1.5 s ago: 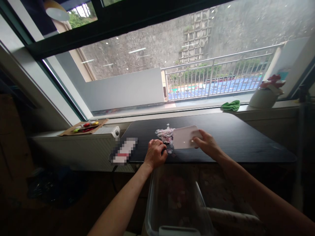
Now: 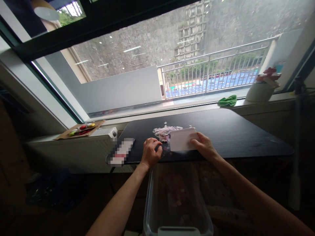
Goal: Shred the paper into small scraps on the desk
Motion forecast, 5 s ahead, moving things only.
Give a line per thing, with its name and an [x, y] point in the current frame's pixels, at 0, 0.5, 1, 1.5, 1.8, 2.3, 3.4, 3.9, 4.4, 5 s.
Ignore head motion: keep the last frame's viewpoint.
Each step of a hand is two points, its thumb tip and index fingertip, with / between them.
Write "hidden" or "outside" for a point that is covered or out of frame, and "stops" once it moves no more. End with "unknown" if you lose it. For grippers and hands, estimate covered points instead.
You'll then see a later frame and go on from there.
white plastic scraper card: [183, 140] [183, 142] [180, 144] [184, 137] [185, 138] [181, 139] [182, 143] [180, 144] [189, 134] [183, 133]
right hand: [192, 140]/[190, 138] [191, 141]/[189, 139] [188, 144]/[186, 141] [192, 139]/[191, 136] [192, 139]/[191, 137] [188, 140]/[187, 137] [190, 142]/[188, 139] [189, 143]/[186, 139] [195, 134]/[195, 132] [190, 135]/[188, 131]

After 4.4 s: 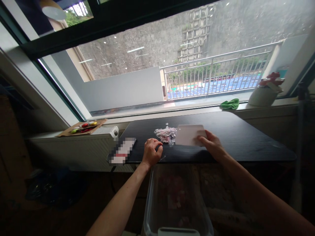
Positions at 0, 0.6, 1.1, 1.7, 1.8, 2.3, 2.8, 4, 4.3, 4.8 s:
white plastic scraper card: [190, 135] [185, 134] [186, 134] [195, 133] [194, 135] [213, 137] [214, 144] [184, 133] [187, 132] [190, 136]
right hand: [197, 136]/[196, 133] [192, 136]/[190, 132] [193, 135]/[190, 131] [204, 135]/[200, 131] [204, 136]/[200, 132] [223, 138]/[221, 131] [221, 144]/[220, 137] [193, 135]/[191, 129] [196, 133]/[195, 127] [198, 137]/[196, 130]

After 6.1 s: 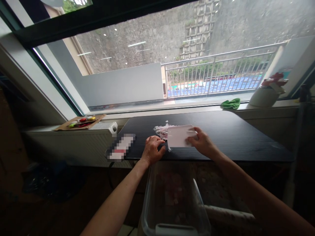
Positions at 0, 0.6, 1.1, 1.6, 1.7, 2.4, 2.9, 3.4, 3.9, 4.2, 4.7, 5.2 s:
white plastic scraper card: [181, 136] [187, 144] [186, 146] [187, 142] [185, 143] [183, 145] [181, 146] [199, 133] [196, 133] [198, 133] [201, 135] [200, 136]
left hand: [164, 146]/[165, 143] [164, 146]/[165, 144] [164, 146]/[165, 144] [164, 146]/[165, 144] [164, 146]/[165, 144] [163, 146]/[165, 143] [164, 146]/[165, 144] [163, 146]/[165, 143] [164, 146]/[165, 144] [175, 151]/[177, 146] [182, 155]/[184, 150] [181, 158]/[184, 152]
right hand: [188, 139]/[188, 132] [193, 145]/[194, 138] [192, 147]/[192, 140] [192, 143]/[193, 137] [190, 144]/[191, 138] [191, 144]/[190, 138] [188, 147]/[187, 140] [207, 135]/[207, 128] [204, 136]/[203, 128] [205, 136]/[204, 128] [210, 137]/[208, 130] [209, 138]/[206, 131]

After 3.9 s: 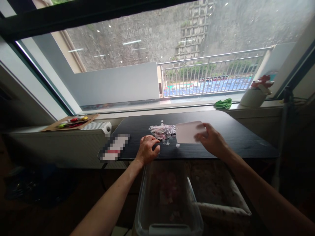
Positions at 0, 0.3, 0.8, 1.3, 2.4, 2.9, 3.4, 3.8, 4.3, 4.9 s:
white plastic scraper card: [190, 132] [192, 132] [195, 135] [193, 135] [197, 137] [194, 144] [190, 146] [189, 145] [197, 143] [185, 144]
left hand: [158, 146]/[160, 143] [169, 151]/[172, 146] [176, 155]/[179, 149] [175, 157]/[178, 151] [157, 148]/[159, 142] [156, 148]/[157, 145] stops
right hand: [198, 135]/[197, 128] [199, 135]/[198, 128] [204, 136]/[202, 129] [202, 137]/[199, 130] [204, 139]/[204, 132] [203, 145]/[205, 140] [198, 149]/[200, 143] [197, 147]/[199, 142] [201, 149]/[205, 144] [191, 146]/[193, 140]

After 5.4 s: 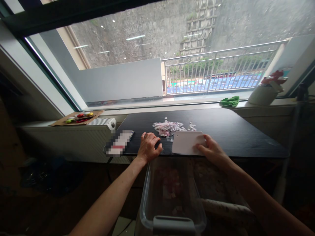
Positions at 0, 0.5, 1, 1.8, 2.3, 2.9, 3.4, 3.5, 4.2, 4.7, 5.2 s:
white plastic scraper card: [188, 143] [188, 143] [188, 143] [186, 140] [178, 140] [186, 143] [204, 152] [205, 153] [218, 136] [214, 140] [217, 142]
left hand: [160, 144]/[161, 142] [160, 144]/[161, 142] [160, 144]/[161, 142] [160, 144]/[161, 142] [160, 144]/[161, 142] [159, 144]/[161, 142] [169, 155]/[171, 155] [170, 155]/[171, 156] [168, 166]/[172, 169] [155, 140]/[156, 139] [156, 142]/[157, 141]
right hand: [195, 145]/[196, 139] [194, 144]/[195, 138] [194, 143]/[195, 138] [192, 141]/[192, 134] [186, 139]/[184, 132] [195, 144]/[196, 139] [212, 155]/[214, 150] [212, 156]/[215, 152] [224, 139]/[228, 134] [222, 141]/[221, 135] [227, 142]/[226, 135]

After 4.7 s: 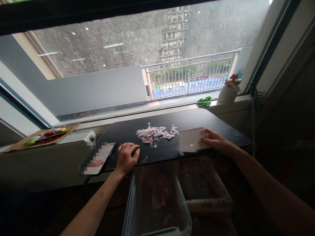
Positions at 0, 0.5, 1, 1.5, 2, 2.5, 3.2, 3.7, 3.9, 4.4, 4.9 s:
white plastic scraper card: [193, 140] [195, 141] [165, 136] [166, 139] [164, 133] [163, 132] [163, 134] [169, 140] [165, 146] [166, 147] [166, 138]
pile of paper scraps: [152, 134] [152, 134] [147, 134] [147, 135] [145, 135] [144, 134] [143, 136] [145, 134] stops
right hand: [200, 139]/[199, 133] [203, 140]/[202, 133] [171, 137]/[173, 132] [172, 139]/[173, 134] [169, 137]/[171, 132] [168, 135]/[169, 131] [167, 136]/[168, 132] [175, 141]/[175, 135] [171, 145]/[171, 139] [172, 146]/[171, 140] [172, 140]/[173, 135]

